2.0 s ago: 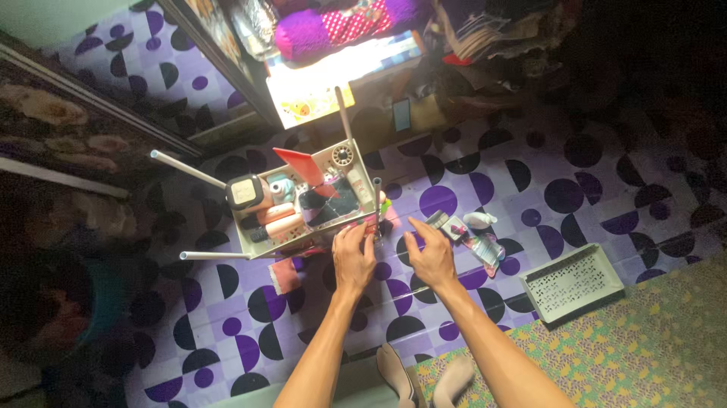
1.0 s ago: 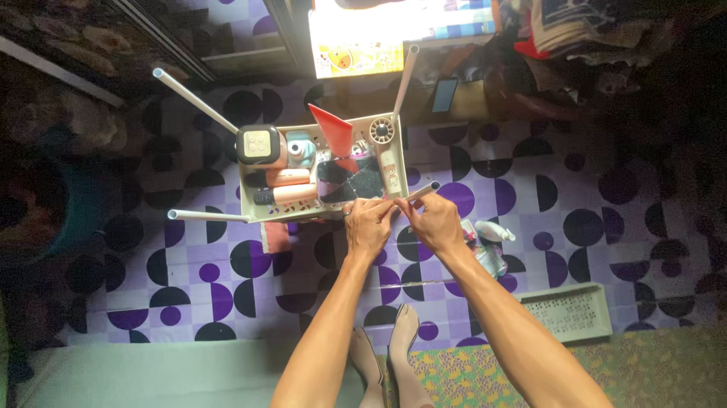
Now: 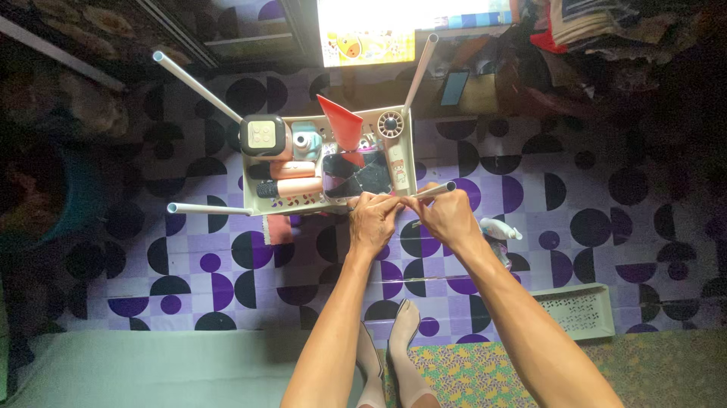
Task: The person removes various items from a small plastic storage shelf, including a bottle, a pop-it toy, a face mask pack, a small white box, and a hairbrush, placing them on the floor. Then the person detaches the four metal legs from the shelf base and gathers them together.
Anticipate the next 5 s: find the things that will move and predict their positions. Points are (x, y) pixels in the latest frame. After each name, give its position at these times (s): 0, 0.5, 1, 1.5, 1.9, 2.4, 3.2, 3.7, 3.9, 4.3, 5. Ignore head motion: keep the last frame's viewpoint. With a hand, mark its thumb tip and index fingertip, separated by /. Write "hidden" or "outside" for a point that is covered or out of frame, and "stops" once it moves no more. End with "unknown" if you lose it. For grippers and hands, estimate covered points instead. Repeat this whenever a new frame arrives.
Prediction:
metal shelf leg: (433, 192) (434, 192) (433, 192) (461, 172) (464, 171) (435, 138) (438, 133) (419, 130) (409, 132) stops
metal shelf leg: (420, 71) (420, 71) (420, 71) (420, 71) (420, 71) (420, 71) (434, 113) (438, 119) (437, 120) (439, 123) (444, 120)
left hand: (402, 207)/(401, 201) (403, 207)/(402, 203) (402, 208)/(401, 204) (397, 207)/(398, 204) (388, 202)/(389, 198) (392, 178)/(389, 167) (417, 167)/(396, 140) (420, 168)/(397, 142) (417, 170)/(398, 142) stops
right hand: (409, 200)/(421, 201) (413, 198)/(418, 199) (409, 192)/(419, 198) (414, 176)/(415, 173) (423, 181)/(427, 183) (425, 157)/(425, 172) (420, 135)/(427, 123) (414, 139)/(422, 137) (417, 138)/(425, 138) (424, 143)/(426, 137) (427, 139)/(427, 130)

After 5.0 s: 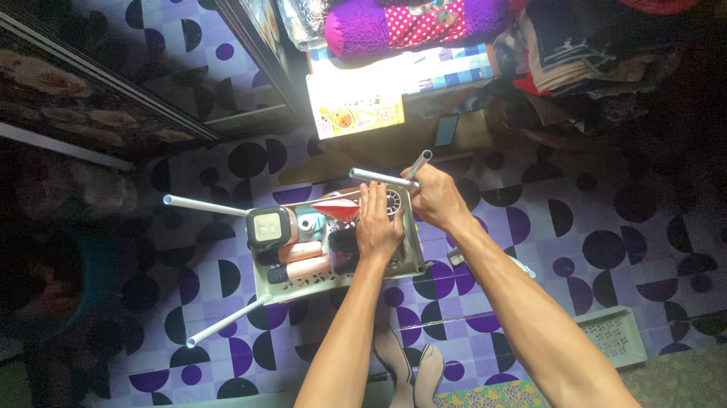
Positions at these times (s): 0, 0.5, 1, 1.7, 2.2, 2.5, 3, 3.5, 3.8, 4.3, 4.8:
metal shelf leg: (386, 179) (401, 160) (422, 161) (353, 201) (299, 220) (293, 220) (288, 227) (258, 235) (262, 230) (256, 228) (263, 208)
metal shelf leg: (417, 168) (438, 139) (412, 170) (323, 249) (236, 275) (218, 274) (205, 273) (179, 290) (182, 281) (176, 282) (156, 282)
metal shelf leg: (225, 322) (225, 322) (225, 322) (225, 322) (225, 322) (225, 322) (193, 289) (187, 297) (189, 293) (184, 294) (167, 281)
left hand: (400, 211)/(380, 184) (395, 216)/(369, 186) (386, 234)/(362, 205) (327, 271)/(304, 246) (281, 285)/(267, 270) (264, 278)/(252, 257) (251, 275)/(268, 235) (252, 271)/(274, 230) stops
right hand: (404, 182)/(405, 173) (416, 180)/(417, 182) (424, 202)/(417, 200) (344, 237)/(348, 241) (292, 260)/(291, 253) (283, 261)/(280, 253) (271, 267)/(274, 250) (265, 267)/(266, 264) (267, 265)/(267, 264) (268, 266)/(264, 259) (263, 253)/(265, 256)

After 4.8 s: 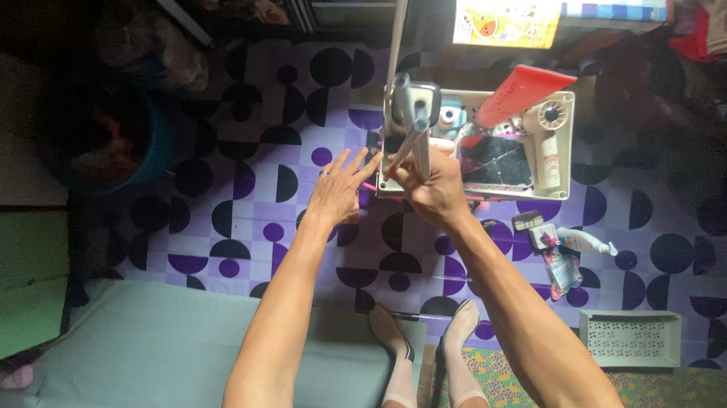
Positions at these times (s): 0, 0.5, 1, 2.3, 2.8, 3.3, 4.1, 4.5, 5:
metal shelf leg: (409, 118) (437, 91) (441, 76) (357, 72) (357, 73) (354, 78) (382, 49) (362, 59) (366, 49)
metal shelf leg: (421, 142) (444, 99) (453, 70) (380, 65) (385, 66) (384, 67) (396, 35) (398, 58) (395, 49)
metal shelf leg: (404, 151) (431, 120) (447, 98) (362, 65) (366, 62) (364, 61) (378, 32) (364, 18) outside
metal shelf leg: (396, 43) (396, 43) (396, 43) (367, 102) (371, 105) (370, 108) (369, 109) (370, 107) (368, 93)
left hand: (347, 192)/(379, 154) (366, 185)/(377, 152) (365, 157)/(362, 146) (372, 162)/(375, 153) (373, 163)/(375, 161) (373, 163)/(371, 165) (372, 166)/(373, 162) (370, 167)/(373, 165) (367, 165)/(369, 173)
right hand: (395, 168)/(397, 172) (423, 146)/(419, 152) (427, 121)/(427, 124) (383, 125)/(378, 120) (373, 124)/(382, 126) (372, 129)/(375, 123) (361, 116)/(374, 117) (358, 114)/(376, 124) (365, 116)/(379, 118)

